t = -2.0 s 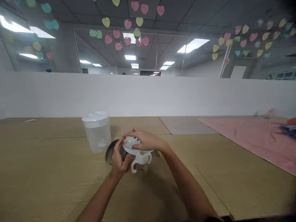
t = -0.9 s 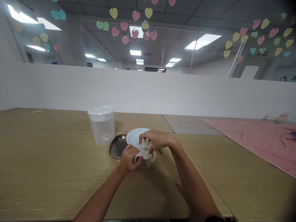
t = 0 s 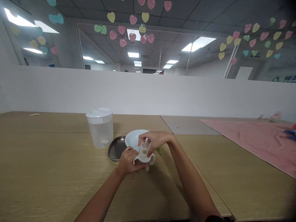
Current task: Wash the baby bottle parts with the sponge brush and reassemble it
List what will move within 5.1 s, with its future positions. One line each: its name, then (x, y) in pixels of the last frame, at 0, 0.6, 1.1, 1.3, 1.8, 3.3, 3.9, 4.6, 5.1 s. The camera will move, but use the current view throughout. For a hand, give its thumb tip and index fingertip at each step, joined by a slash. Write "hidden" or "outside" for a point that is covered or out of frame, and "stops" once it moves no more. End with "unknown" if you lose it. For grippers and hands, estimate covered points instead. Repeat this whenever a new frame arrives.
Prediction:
clear bottle cap: (145, 147) (146, 146) (145, 145) (147, 134) hidden hidden hidden hidden (141, 143)
white screw collar ring: (144, 155) (146, 154) (145, 154) (145, 153) (145, 152) (144, 153) (145, 152) (144, 150) (143, 131)
silicone nipple with straw: hidden hidden hidden (145, 149) (145, 149) (144, 149) (145, 148) (144, 146) (144, 128)
right hand: (149, 159)/(140, 147) (150, 153)/(141, 145) (147, 153)/(140, 142) (144, 141)/(145, 132) (141, 139)/(148, 143) (143, 157)/(138, 145) (148, 156)/(138, 148) (146, 147)/(142, 143) (147, 125)/(146, 119)

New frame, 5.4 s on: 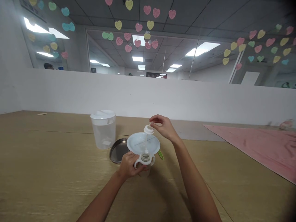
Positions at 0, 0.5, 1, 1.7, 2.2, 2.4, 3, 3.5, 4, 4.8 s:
white screw collar ring: (148, 130) (151, 129) (149, 135) (144, 141) (144, 146) (143, 146) (144, 146) (146, 140) (146, 143) (149, 140)
silicone nipple with straw: (149, 127) (152, 126) (150, 132) (146, 139) (145, 143) (144, 144) (145, 142) (146, 141) (146, 144) (148, 140)
left hand: (146, 165)/(139, 165) (146, 165)/(139, 165) (145, 165)/(139, 165) (134, 149)/(139, 150) (137, 151)/(142, 147) (138, 151)/(142, 149) (137, 151)/(141, 152) stops
right hand: (152, 124)/(150, 121) (154, 123)/(152, 121) (151, 130)/(149, 128) (147, 135)/(145, 137) (147, 144)/(142, 143) (147, 148)/(142, 145) (145, 152)/(145, 147) (148, 145)/(145, 140) (148, 149)/(145, 144) (152, 144)/(147, 138)

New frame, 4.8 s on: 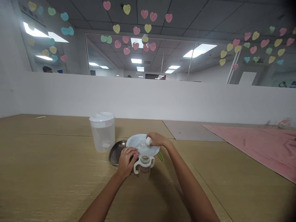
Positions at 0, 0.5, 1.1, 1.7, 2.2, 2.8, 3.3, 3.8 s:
white screw collar ring: (148, 141) (150, 138) (149, 145) (136, 145) (132, 149) (133, 150) stops
silicone nipple with straw: (148, 142) (148, 139) (144, 141) (137, 144) (137, 144) (137, 143) (143, 147) hidden
left hand: (137, 154)/(140, 155) (137, 154)/(140, 155) (137, 154)/(140, 155) (135, 151)/(130, 140) (135, 152)/(132, 143) (137, 154)/(133, 142) (136, 152)/(132, 146) (137, 152)/(137, 145)
right hand: (151, 146)/(146, 140) (153, 141)/(149, 136) (152, 145)/(145, 144) (139, 147)/(135, 141) (136, 148)/(132, 147) (138, 144)/(132, 145) (148, 152)/(145, 152) (143, 155)/(138, 151)

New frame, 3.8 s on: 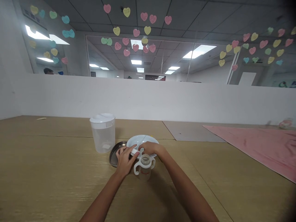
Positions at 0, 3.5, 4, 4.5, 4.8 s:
yellow sponge brush with green handle: (160, 158) (160, 158) (163, 145) (166, 135) (157, 140)
right hand: (143, 156)/(138, 152) (164, 137)/(161, 137) (157, 151)/(158, 154) (174, 146)/(171, 141) (167, 143)/(162, 139)

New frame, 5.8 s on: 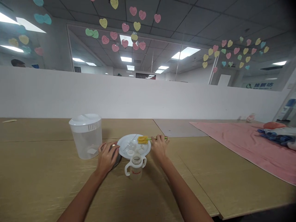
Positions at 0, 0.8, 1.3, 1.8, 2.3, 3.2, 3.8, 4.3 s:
silicone nipple with straw: (132, 146) hidden hidden (128, 152) (125, 151) (128, 157) (123, 145) (121, 144)
yellow sponge brush with green handle: (148, 139) (147, 146) (144, 147) (142, 147) (140, 146) (138, 149) (141, 139) (138, 137)
left hand: (117, 149)/(119, 147) (118, 149)/(119, 148) (127, 155)/(131, 153) (131, 157)/(132, 150) (130, 152)/(129, 147) (125, 153)/(129, 153) (122, 148)/(122, 146) (122, 146)/(122, 145)
right hand: (155, 141)/(152, 139) (157, 142)/(155, 145) (157, 142)/(154, 145) (154, 143)/(150, 146) (152, 143)/(148, 146) (150, 144)/(146, 148) (153, 142)/(148, 141) (150, 142)/(145, 139)

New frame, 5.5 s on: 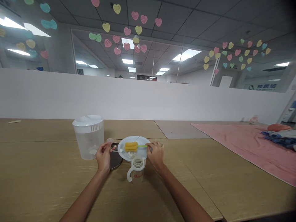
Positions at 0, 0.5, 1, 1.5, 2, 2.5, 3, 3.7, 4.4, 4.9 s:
silicone nipple with straw: (110, 144) (107, 145) (109, 151) (114, 152) hidden hidden hidden hidden hidden hidden
yellow sponge brush with green handle: (138, 147) (139, 145) (139, 145) (140, 145) (146, 146) (146, 147) (144, 152) (143, 152) (146, 141) (146, 144)
left hand: (111, 142)/(110, 143) (111, 144)/(108, 144) (113, 148)/(111, 145) (116, 153)/(118, 148) (114, 151)/(117, 149) (115, 150)/(116, 148) (122, 151)/(124, 151) (128, 157)/(130, 157) stops
right hand: (149, 146)/(145, 146) (151, 146)/(147, 145) (151, 146)/(147, 145) (152, 146)/(148, 145) (157, 142)/(154, 144) (156, 143)/(154, 146) (153, 146)/(152, 149) (154, 146)/(151, 148) (158, 143)/(155, 141) (154, 144)/(151, 145)

